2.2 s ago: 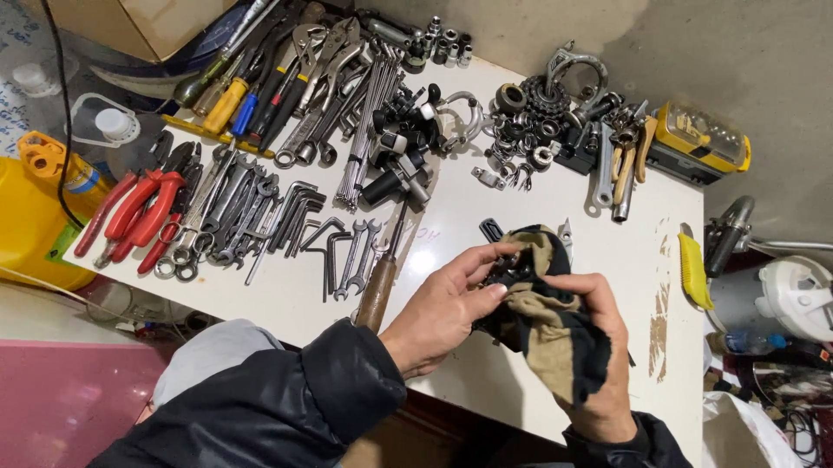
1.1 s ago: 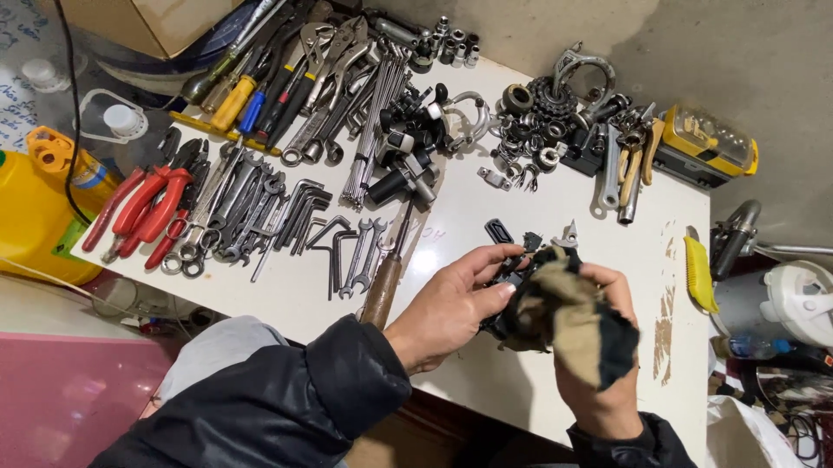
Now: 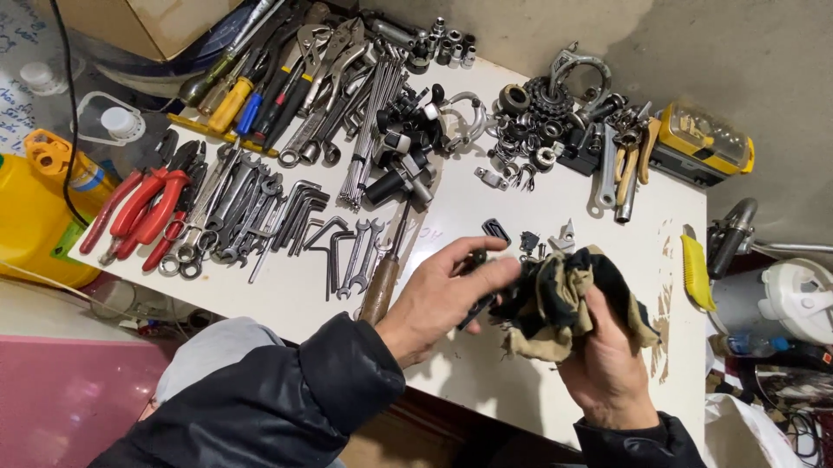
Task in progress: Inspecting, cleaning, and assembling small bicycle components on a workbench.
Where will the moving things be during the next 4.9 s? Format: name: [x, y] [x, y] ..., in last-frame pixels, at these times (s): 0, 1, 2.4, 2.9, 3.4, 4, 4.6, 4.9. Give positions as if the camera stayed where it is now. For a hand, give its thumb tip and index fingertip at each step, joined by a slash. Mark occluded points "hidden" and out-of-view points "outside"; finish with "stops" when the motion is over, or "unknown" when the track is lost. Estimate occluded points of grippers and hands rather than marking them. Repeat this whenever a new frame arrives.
camouflage cleaning rag: [566, 303] [571, 290] [508, 303] [495, 310] [507, 323] [507, 331] [515, 344] [519, 353]
black hydraulic brake lever body: [478, 283] [455, 268] [484, 273] [493, 256] [495, 260] [497, 261] [515, 270] [500, 286]
left hand: [510, 267]/[507, 247] [487, 252]/[479, 246] [514, 280]/[527, 255] [473, 221]/[506, 238] [521, 299]/[518, 246] [502, 287]/[518, 240] [531, 325]/[545, 257] [521, 280]/[534, 256]
right hand: [584, 279]/[548, 266] [617, 289]/[645, 245] [516, 307]/[526, 274] [526, 330]/[520, 315] [529, 340]/[521, 303] [532, 329]/[520, 306] [537, 315]/[534, 309] [529, 310]/[531, 301]

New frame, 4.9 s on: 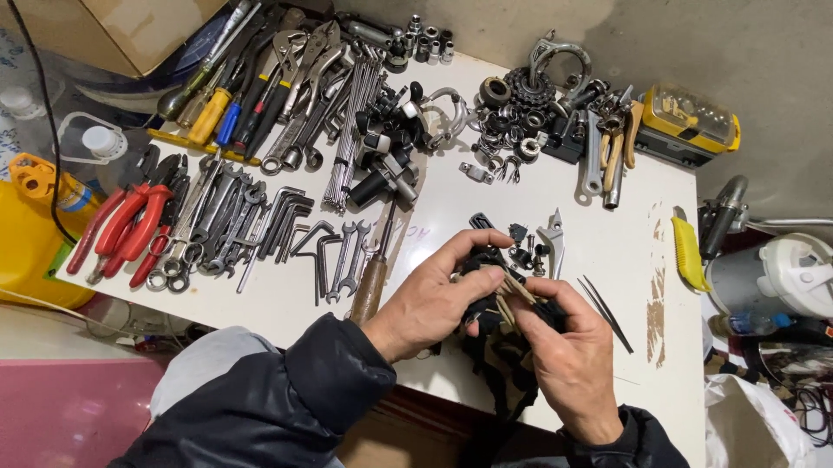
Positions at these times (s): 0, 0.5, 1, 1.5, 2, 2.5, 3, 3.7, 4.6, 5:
camouflage cleaning rag: [505, 344] [506, 312] [496, 335] [504, 347] [509, 352] [511, 350] [510, 349] [514, 349] [514, 323] [507, 330]
black hydraulic brake lever body: [482, 279] [472, 297] [482, 280] [481, 299] [486, 300] [479, 296] [477, 293] [476, 301] [463, 279] [477, 280]
left hand: [501, 272]/[514, 247] [496, 266]/[504, 253] [505, 309]/[510, 254] [495, 282]/[509, 253] [497, 283]/[521, 252] [486, 264]/[514, 255] [495, 266]/[514, 258] [496, 274]/[509, 270] [468, 249]/[480, 224] [480, 259]/[480, 216]
right hand: [514, 302]/[516, 293] [486, 327]/[528, 270] [518, 313]/[523, 302] [508, 305]/[517, 287] [515, 304]/[521, 290] [517, 308]/[517, 292] [515, 308]/[516, 289] [531, 322]/[512, 303] [562, 286]/[556, 263] [517, 318]/[510, 264]

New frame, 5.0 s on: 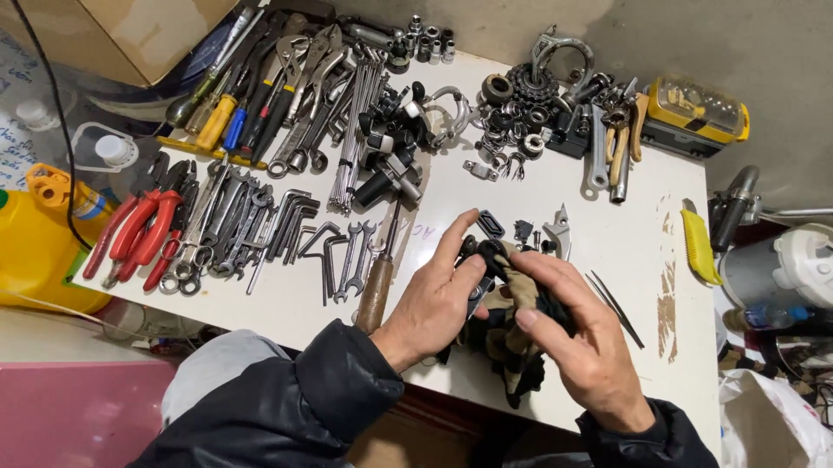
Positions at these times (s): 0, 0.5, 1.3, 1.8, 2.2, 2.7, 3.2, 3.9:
camouflage cleaning rag: [510, 325] [512, 331] [525, 348] [525, 353] [528, 340] [521, 328] [504, 343] [496, 341]
black hydraulic brake lever body: [479, 276] [503, 271] [525, 282] [514, 313] [529, 285] [486, 292] [478, 285] [483, 284]
left hand: [481, 255]/[482, 212] [503, 283]/[521, 251] [523, 300]/[539, 269] [528, 291]/[534, 270] [524, 307]/[540, 273] [493, 261]/[507, 256] [474, 248]/[484, 273] [484, 250]/[490, 276]
right hand: [520, 313]/[512, 259] [530, 289]/[530, 266] [544, 291]/[551, 288] [541, 303]/[540, 303] [546, 290]/[556, 286] [539, 270]/[535, 260] [508, 290]/[508, 276] [498, 302]/[493, 296]

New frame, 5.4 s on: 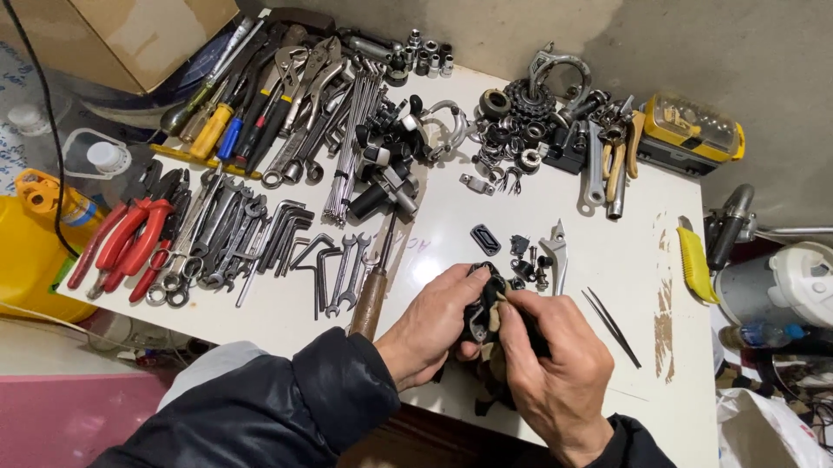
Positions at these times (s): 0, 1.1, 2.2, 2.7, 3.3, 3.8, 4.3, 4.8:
camouflage cleaning rag: [492, 361] [468, 359] [468, 365] [460, 365] [474, 369] [467, 367] [495, 352] [485, 361]
black hydraulic brake lever body: [483, 307] [481, 291] [481, 284] [477, 286] [481, 306] [474, 288] [472, 294] [482, 303]
left hand: [485, 267]/[491, 291] [475, 256]/[494, 258] [485, 267]/[482, 290] [465, 248]/[486, 250] [480, 258]/[492, 276] [463, 249]/[499, 266] [475, 249]/[494, 260] [487, 260]/[497, 284]
right hand: [505, 306]/[505, 302] [473, 332]/[470, 317] [492, 306]/[489, 306] [474, 340]/[478, 311] [498, 304]/[495, 295] [487, 336]/[484, 330] [540, 311]/[539, 294] [516, 309]/[515, 301]

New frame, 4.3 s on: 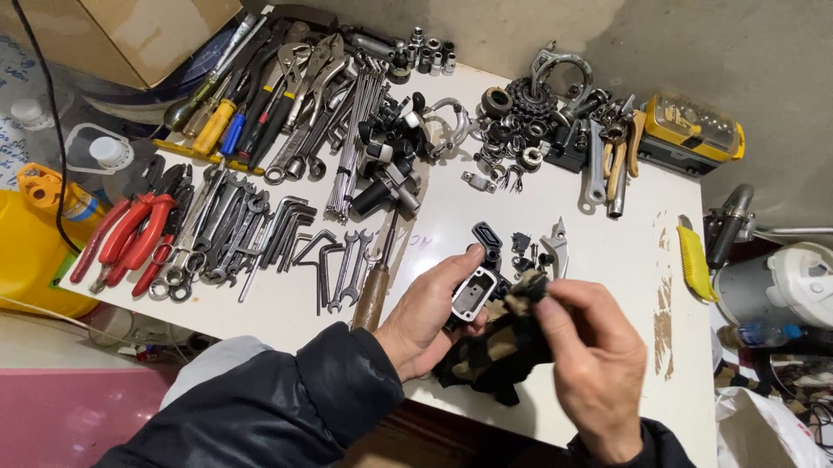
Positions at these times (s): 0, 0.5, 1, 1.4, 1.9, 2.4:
camouflage cleaning rag: [497, 348] [488, 357] [490, 366] [495, 365] [485, 361] [500, 351]
black hydraulic brake lever body: [475, 291] [485, 299] [489, 298] [494, 303] [488, 296] [481, 302]
left hand: [479, 246]/[497, 257] [490, 257]/[500, 281] [499, 269]/[504, 281] [501, 274]/[503, 282] [495, 261]/[500, 280] [491, 257]/[492, 285]
right hand: [543, 308]/[542, 291] [519, 305]/[518, 298] [520, 315]/[519, 314] [527, 308]/[532, 307] [515, 321]/[514, 307] [540, 299]/[548, 289]

